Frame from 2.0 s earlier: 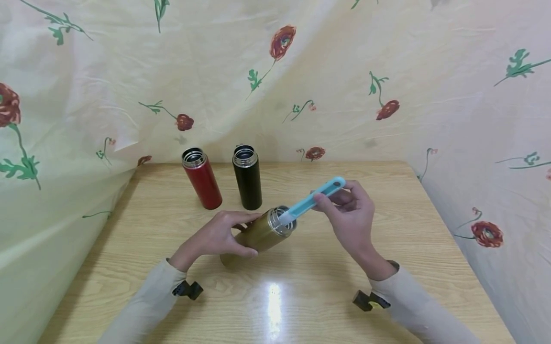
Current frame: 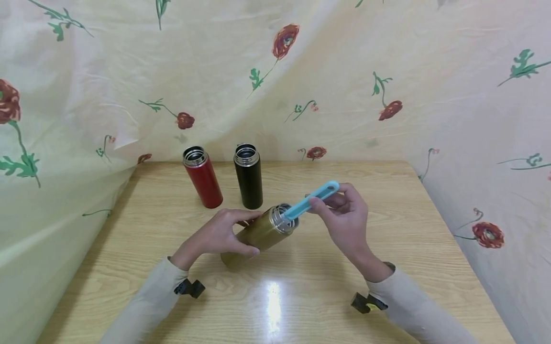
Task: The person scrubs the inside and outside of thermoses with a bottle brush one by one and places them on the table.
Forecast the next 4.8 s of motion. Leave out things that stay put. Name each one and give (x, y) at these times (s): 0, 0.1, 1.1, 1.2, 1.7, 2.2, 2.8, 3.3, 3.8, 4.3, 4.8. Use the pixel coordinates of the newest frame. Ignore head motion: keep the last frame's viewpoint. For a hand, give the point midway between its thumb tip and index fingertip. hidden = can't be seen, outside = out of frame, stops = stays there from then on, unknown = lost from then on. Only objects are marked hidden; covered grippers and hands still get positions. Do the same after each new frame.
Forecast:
gold thermos: (260, 234) (259, 234) (258, 234) (258, 234) (256, 235) (257, 236) (256, 238) (255, 238) (253, 239) stops
sponge bottle brush with blue handle: (289, 213) (289, 213) (291, 212) (292, 211) (298, 209) (300, 209) (301, 209) (303, 206) (305, 205) (308, 203) (312, 202)
right hand: (326, 196) (326, 195) (335, 189) (336, 188) (346, 184) (350, 184) (352, 182) (354, 179) (356, 178) (360, 176) (367, 172)

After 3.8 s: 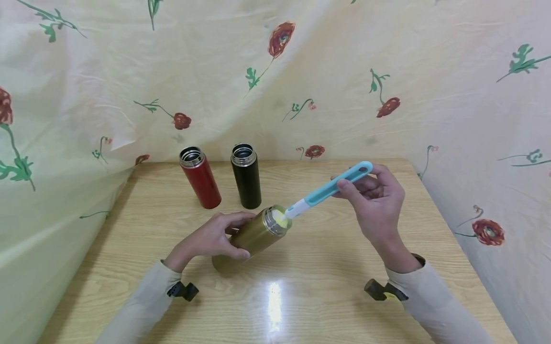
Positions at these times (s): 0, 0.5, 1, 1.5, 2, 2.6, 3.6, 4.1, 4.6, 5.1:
gold thermos: (251, 240) (250, 241) (249, 242) (246, 242) (244, 242) (241, 239) (239, 240) (238, 239) (235, 239) (237, 231)
sponge bottle brush with blue handle: (302, 205) (305, 203) (309, 202) (310, 200) (313, 198) (316, 195) (325, 195) (331, 192) (343, 186) (377, 172)
left hand: (262, 235) (262, 236) (262, 237) (260, 238) (258, 237) (255, 235) (253, 235) (251, 236) (248, 236) (246, 226)
right hand: (353, 177) (357, 175) (364, 171) (366, 170) (370, 168) (374, 167) (388, 168) (395, 165) (416, 158) (453, 151)

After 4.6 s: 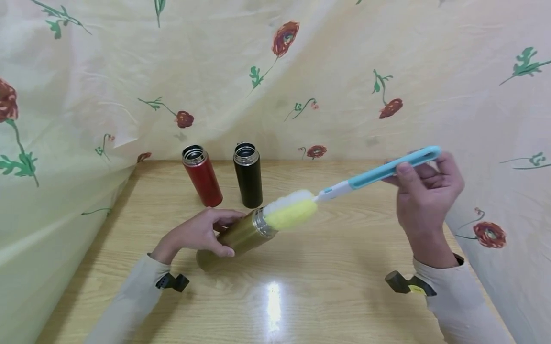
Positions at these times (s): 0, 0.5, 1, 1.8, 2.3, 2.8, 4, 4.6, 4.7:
gold thermos: (237, 238) (239, 230) (251, 226) (266, 222) (261, 222) (259, 215) (263, 227) stops
sponge bottle brush with blue handle: (346, 186) (380, 172) (376, 169) (330, 159) (317, 178) (316, 228) (324, 201) (323, 175) (323, 168)
left hand: (249, 235) (248, 225) (259, 215) (266, 214) (261, 209) (259, 206) (263, 216) stops
right hand: (419, 159) (456, 153) (449, 154) (399, 153) (380, 167) (372, 201) (385, 178) (386, 159) (387, 155)

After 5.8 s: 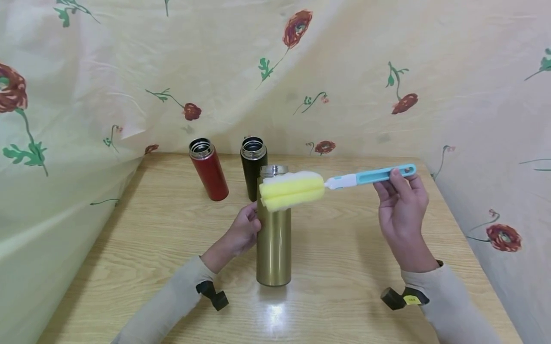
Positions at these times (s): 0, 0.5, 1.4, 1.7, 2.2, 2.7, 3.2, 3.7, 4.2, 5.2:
sponge bottle brush with blue handle: (337, 182) (336, 194) (338, 188) (336, 189) (338, 187) (338, 176) (337, 173) (338, 189) (337, 220) (337, 214)
right hand: (403, 171) (401, 182) (402, 178) (400, 178) (401, 176) (404, 168) (402, 165) (402, 179) (401, 202) (405, 199)

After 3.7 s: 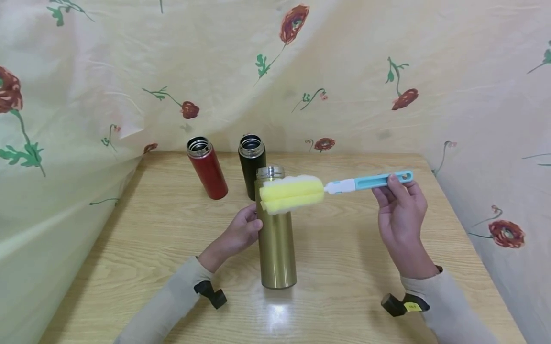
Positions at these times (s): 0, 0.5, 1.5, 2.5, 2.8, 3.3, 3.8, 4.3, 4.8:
sponge bottle brush with blue handle: (336, 187) (335, 219) (335, 212) (333, 172) (336, 178) (332, 212) (330, 244) (329, 249) (328, 222)
right hand: (401, 177) (399, 200) (403, 197) (404, 162) (404, 168) (397, 196) (392, 217) (388, 218) (388, 199)

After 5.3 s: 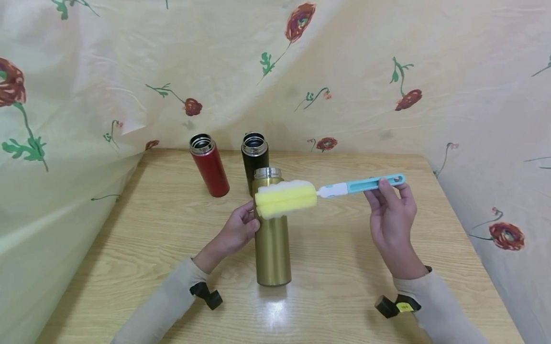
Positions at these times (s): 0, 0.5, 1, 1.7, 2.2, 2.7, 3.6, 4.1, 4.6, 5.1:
sponge bottle brush with blue handle: (330, 191) (328, 178) (330, 179) (329, 180) (331, 180) (334, 171) (331, 207) (332, 236) (332, 236) (335, 208)
right hand: (393, 179) (394, 170) (395, 172) (393, 174) (395, 172) (401, 163) (393, 196) (393, 215) (395, 212) (399, 191)

